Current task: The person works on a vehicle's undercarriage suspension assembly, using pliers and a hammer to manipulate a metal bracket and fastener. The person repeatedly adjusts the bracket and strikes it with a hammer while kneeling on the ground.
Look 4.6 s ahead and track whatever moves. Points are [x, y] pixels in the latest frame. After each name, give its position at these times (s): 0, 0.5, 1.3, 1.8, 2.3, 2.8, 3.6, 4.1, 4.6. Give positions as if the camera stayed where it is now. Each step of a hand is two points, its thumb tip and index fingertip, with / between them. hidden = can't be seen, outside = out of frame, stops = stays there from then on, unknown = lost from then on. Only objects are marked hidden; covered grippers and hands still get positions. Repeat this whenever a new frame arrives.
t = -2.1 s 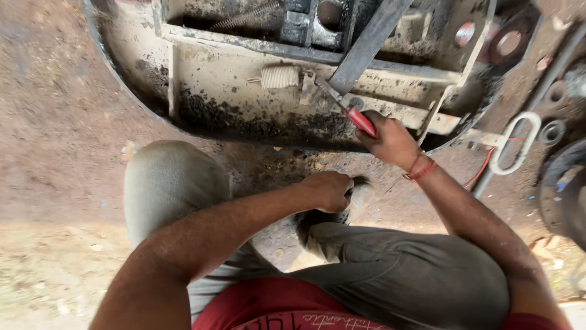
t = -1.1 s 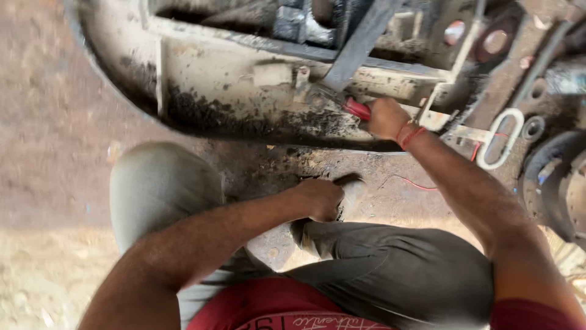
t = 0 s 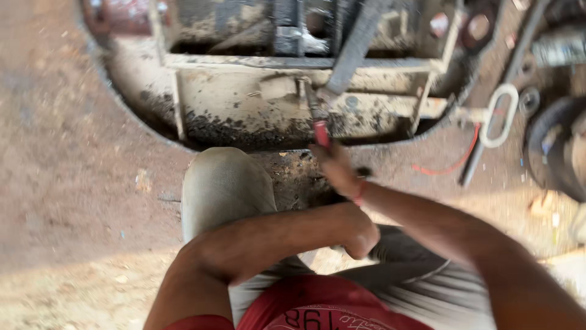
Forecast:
red-handled pliers: [318, 121] [304, 120] [312, 118] [348, 108] [343, 133] [300, 124] [432, 11] [437, 200] [419, 167]
left hand: [353, 249]/[350, 245] [283, 23]/[292, 27] [300, 38]/[306, 43] [293, 27]/[297, 24] [314, 91]/[306, 82] [306, 138]/[293, 141] [345, 57]/[338, 54] [319, 77]/[312, 74] [318, 82]/[312, 84]
right hand: [312, 146]/[317, 146] [285, 137]/[289, 141] [292, 136]/[294, 138] [325, 122]/[325, 117] [340, 149]/[339, 153] [280, 140]/[279, 134] [409, 41]/[413, 48] [429, 205]/[436, 198] [436, 159]/[443, 150]

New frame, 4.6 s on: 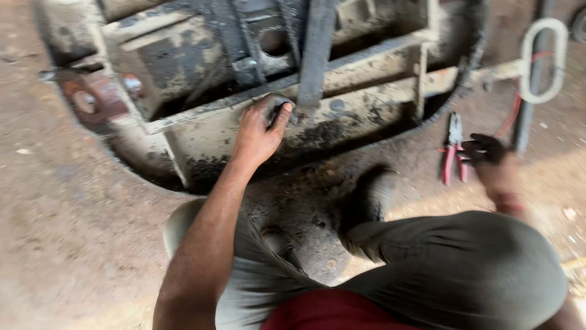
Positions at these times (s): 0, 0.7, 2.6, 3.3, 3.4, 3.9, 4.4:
metal hammer: hidden hidden [158, 60] [447, 285] [458, 280] [418, 235] [395, 153]
steel chisel: hidden hidden outside [277, 105] [274, 105] [272, 106] [305, 103]
left hand: [288, 106]/[287, 107] [324, 256]/[324, 247] outside [292, 109]/[293, 102] [294, 106]/[291, 101] [284, 109]/[281, 91] [312, 108]/[309, 86]
right hand: [464, 140]/[473, 125] [304, 255]/[313, 252] [126, 121]/[158, 89] [425, 322]/outside [432, 315]/[437, 322] [396, 280]/[399, 285] [383, 204]/[385, 197]

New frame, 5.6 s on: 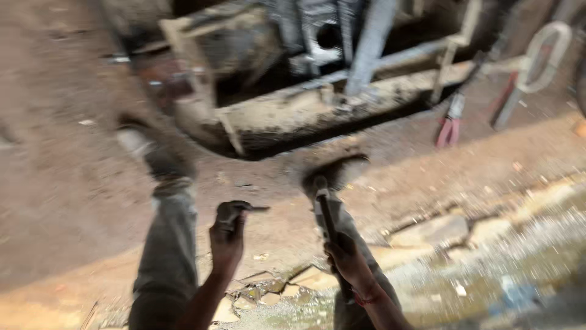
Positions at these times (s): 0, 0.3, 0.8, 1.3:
metal hammer: [330, 225] [296, 190] [109, 117] outside
steel chisel: [238, 211] [235, 207] [97, 141] hidden
left hand: [245, 214]/[246, 210] [229, 180]/[238, 179] [86, 154]/[78, 135] [36, 193]/[46, 183]
right hand: [326, 245]/[327, 246] [299, 222]/[301, 219] [114, 141]/[117, 141] outside

